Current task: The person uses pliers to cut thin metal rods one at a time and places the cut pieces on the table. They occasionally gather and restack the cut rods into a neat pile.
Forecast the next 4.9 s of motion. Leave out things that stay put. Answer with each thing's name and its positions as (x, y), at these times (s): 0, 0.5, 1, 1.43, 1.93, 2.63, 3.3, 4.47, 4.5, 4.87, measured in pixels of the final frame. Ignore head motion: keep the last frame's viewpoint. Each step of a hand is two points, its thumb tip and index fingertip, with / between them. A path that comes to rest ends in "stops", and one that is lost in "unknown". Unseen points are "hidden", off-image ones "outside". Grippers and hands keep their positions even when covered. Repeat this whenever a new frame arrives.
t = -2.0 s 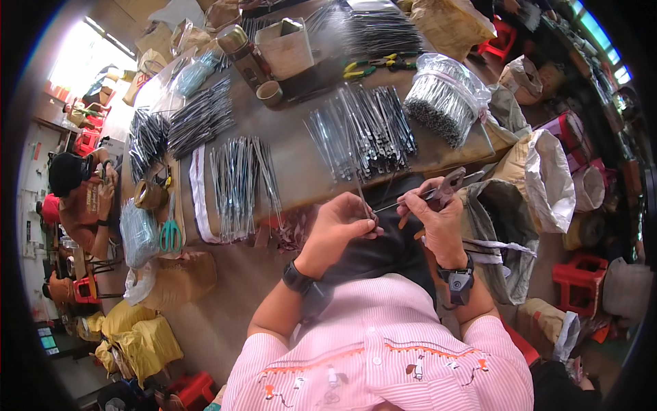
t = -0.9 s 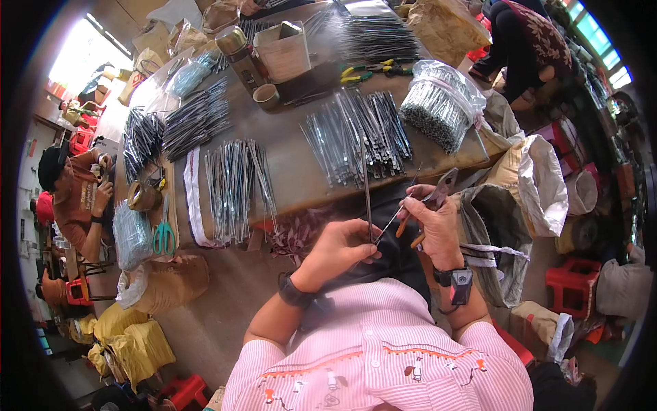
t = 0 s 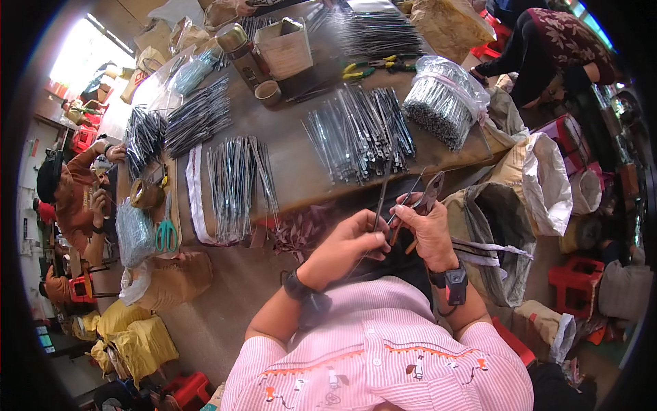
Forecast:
orange-handled pliers: (424, 203) (422, 211) (408, 217) (403, 219) (394, 210) (425, 201) (423, 200) (475, 153) (478, 153) (471, 157)
hinged metal rib: (382, 195) (396, 238) (407, 249) (409, 242) (392, 208) hidden hidden hidden hidden hidden
thin metal rod: (406, 198) (398, 200) (400, 192) (398, 188) (378, 185) hidden hidden hidden hidden hidden
hinged metal rib: hidden hidden hidden hidden hidden hidden hidden (310, 145) (308, 143) (306, 160)
left hand: (382, 234)/(388, 229) (377, 218)/(377, 209) (369, 219)/(376, 207) (368, 216)/(374, 205) (351, 206)/(356, 197) (285, 186)/(280, 173) (302, 172)/(299, 167) (308, 179)/(309, 171) (308, 181)/(309, 173) (305, 194)/(308, 185)
right hand: (398, 209)/(398, 201) (417, 199)/(402, 206) (405, 250)/(392, 213) (412, 238)/(397, 201) (406, 232)/(396, 199) (419, 225)/(411, 193) (419, 224)/(411, 196) (459, 147)/(461, 150) (461, 148)/(462, 151) (455, 155)/(459, 154)

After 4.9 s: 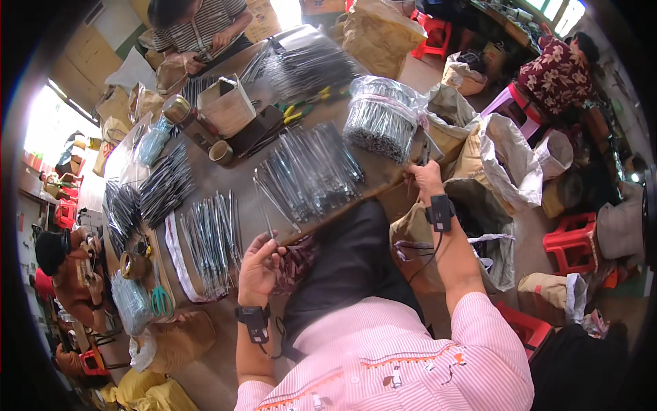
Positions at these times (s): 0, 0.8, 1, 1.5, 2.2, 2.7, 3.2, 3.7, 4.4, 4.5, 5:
orange-handled pliers: (423, 162) (430, 163) (432, 176) (380, 204) (386, 203) (363, 213) (365, 219) (362, 235) (359, 237) (359, 237) (336, 233)
hinged metal rib: (264, 211) (261, 223) (262, 230) (313, 226) (292, 227) (322, 223) (330, 238) (366, 258) (370, 250) (369, 250) (300, 225)
thin metal rod: hidden (420, 153) (420, 171) (365, 212) (353, 218) (343, 229) (341, 222) (343, 212) (347, 209) (346, 209) (299, 217)
left hand: (270, 242)/(271, 233) (269, 266)/(268, 255) (272, 269)/(273, 257) (331, 258)/(328, 248) (325, 257)/(321, 248) (335, 261)/(337, 246) (327, 242)/(325, 239) (323, 245)/(326, 233) (326, 244)/(330, 232) (326, 244)/(330, 232) (292, 249)/(288, 240)
right hand: (407, 165)/(411, 163) (422, 156)/(420, 158) (421, 173)/(420, 176) (362, 217)/(365, 208) (358, 209)/(358, 196) (344, 223)/(343, 215) (358, 211)/(348, 217) (372, 268)/(351, 243) (370, 248)/(359, 235) (370, 247)/(362, 238) (349, 247)/(339, 235)

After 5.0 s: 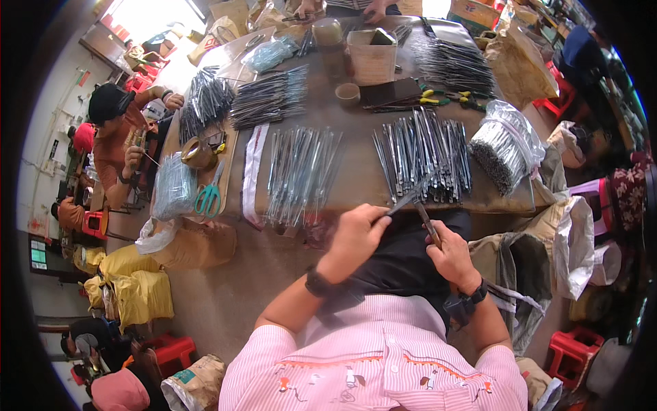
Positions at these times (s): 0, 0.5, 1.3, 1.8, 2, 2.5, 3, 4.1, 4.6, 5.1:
orange-handled pliers: (428, 225) (455, 229) (511, 221) (523, 209) (524, 219) (519, 205) (476, 218) (461, 216) (453, 215) (457, 236)
hinged metal rib: hidden hidden (366, 167) (370, 166) (347, 176) (364, 177) (411, 204) (417, 208) (402, 232) (448, 259)
thin metal rod: hidden hidden hidden hidden (521, 201) (517, 195) (455, 214) (439, 222) (441, 217) (448, 209)
left hand: (388, 218)/(387, 208) (328, 187)/(318, 177) (361, 192)/(361, 191) (362, 202)/(363, 199) (340, 209)/(341, 205) (361, 219)/(360, 215) (414, 238)/(414, 229) (413, 255)/(420, 242) (422, 231)/(419, 231) (420, 229)/(426, 220)
right hand: (433, 244)/(429, 228) (450, 250)/(444, 235) (511, 218)/(508, 209) (510, 201)/(513, 200) (520, 210)/(517, 207) (520, 195)/(516, 195) (456, 214)/(460, 209) (441, 219)/(441, 209) (436, 221)/(436, 216) (449, 264)/(437, 241)

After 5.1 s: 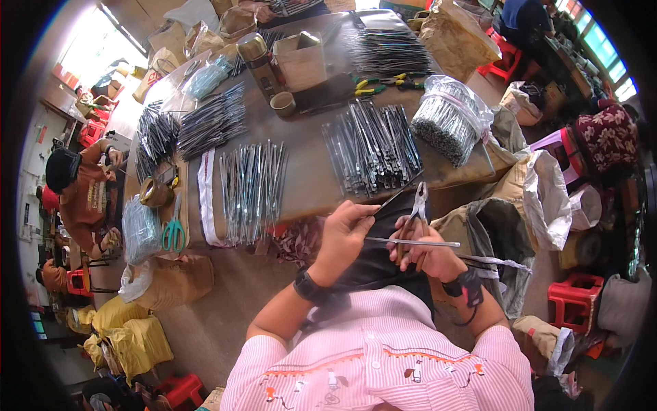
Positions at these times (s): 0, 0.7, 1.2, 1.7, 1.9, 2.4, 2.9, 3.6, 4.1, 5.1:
orange-handled pliers: (415, 218) (408, 225) (396, 217) (408, 207) (412, 210) (432, 202) (476, 169) (480, 172) (465, 195) (413, 207)
hinged metal rib: (410, 242) (417, 242) (388, 190) (243, 181) hidden hidden hidden hidden hidden hidden
thin metal rod: (397, 193) (405, 192) (380, 188) hidden hidden hidden hidden hidden hidden hidden
hinged metal rib: hidden hidden hidden hidden hidden (327, 165) (330, 165) (331, 179) (343, 190) (344, 185)
thin metal rod: hidden hidden hidden hidden hidden hidden hidden (474, 153) (458, 180) (408, 199)
left hand: (374, 219)/(378, 209) (377, 222)/(383, 209) (353, 225)/(352, 210) (249, 203)/(245, 203) (274, 196)/(264, 195) (325, 189)/(321, 178) (326, 193)/(325, 188) (321, 218)/(326, 206) (333, 227)/(335, 215) (372, 231)/(369, 223)
right hand: (413, 247)/(396, 227) (415, 240)/(408, 224) (401, 232)/(394, 218) (409, 232)/(394, 211) (411, 235)/(397, 213) (430, 221)/(420, 215) (461, 166)/(467, 165) (476, 157)/(472, 155) (458, 185)/(456, 184) (387, 214)/(392, 203)

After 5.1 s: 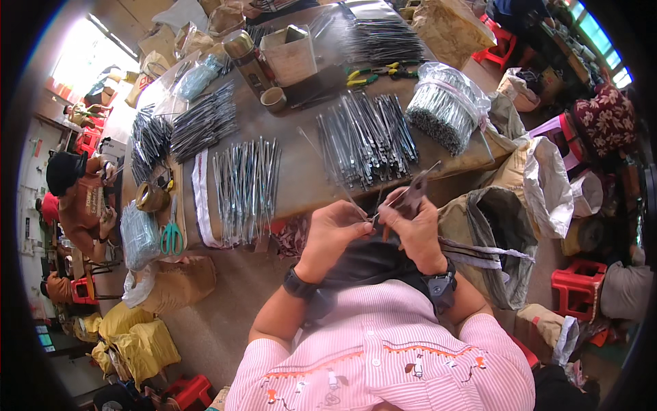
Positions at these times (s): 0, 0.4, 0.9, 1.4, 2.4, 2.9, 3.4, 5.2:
orange-handled pliers: (410, 199) (428, 195) (417, 193) (429, 210) (413, 222) (402, 211) (401, 199) (484, 164)
hinged metal rib: (338, 180) (366, 198) (372, 211) (405, 229) (424, 241) (397, 194) (234, 182) hidden
thin metal rod: (404, 191) (395, 209) (396, 206) (400, 191) (413, 190) (390, 188) hidden hidden
left hand: (369, 226)/(365, 217) (375, 243)/(381, 225) (372, 212)/(380, 221) (378, 219)/(382, 210) (381, 221)/(389, 209) (364, 223)/(364, 205) (243, 201)/(241, 201) (302, 209)/(304, 200)
right hand: (383, 207)/(388, 196) (407, 196)/(406, 186) (393, 201)/(395, 197) (436, 204)/(423, 204) (421, 237)/(415, 222) (410, 227)/(405, 217) (404, 221)/(392, 205) (470, 158)/(472, 158)

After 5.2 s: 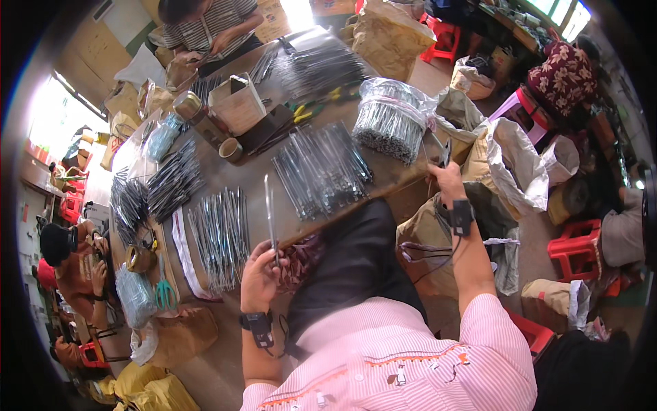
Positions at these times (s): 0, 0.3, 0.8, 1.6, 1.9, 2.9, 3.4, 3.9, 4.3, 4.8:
orange-handled pliers: (442, 164) (435, 161) (414, 185) (379, 208) (382, 205) (382, 223) (381, 236) (376, 235) (373, 231) (372, 218)
hinged metal rib: (271, 218) (274, 210) (298, 228) (296, 210) (328, 221) (345, 242) (383, 268) (390, 259) (354, 212) (206, 230)
thin metal rod: hidden (430, 151) (398, 196) (351, 216) (355, 226) (356, 219) (365, 210) (368, 206) (348, 209) hidden
left hand: (272, 249)/(273, 240) (275, 249)/(277, 239) (308, 257)/(305, 247) (330, 249)/(325, 239) (342, 261)/(341, 248) (343, 245)/(345, 240) (342, 243)/(348, 230) (347, 242)/(350, 231) (334, 248)/(329, 232) (217, 248)/(214, 250)
right hand: (427, 163)/(429, 162) (431, 147)/(427, 147) (400, 189)/(400, 185) (358, 211)/(361, 203) (364, 211)/(362, 199) (381, 205)/(367, 213) (387, 264)/(368, 236) (390, 249)/(382, 237) (382, 244)/(375, 234) (378, 239)/(364, 229)

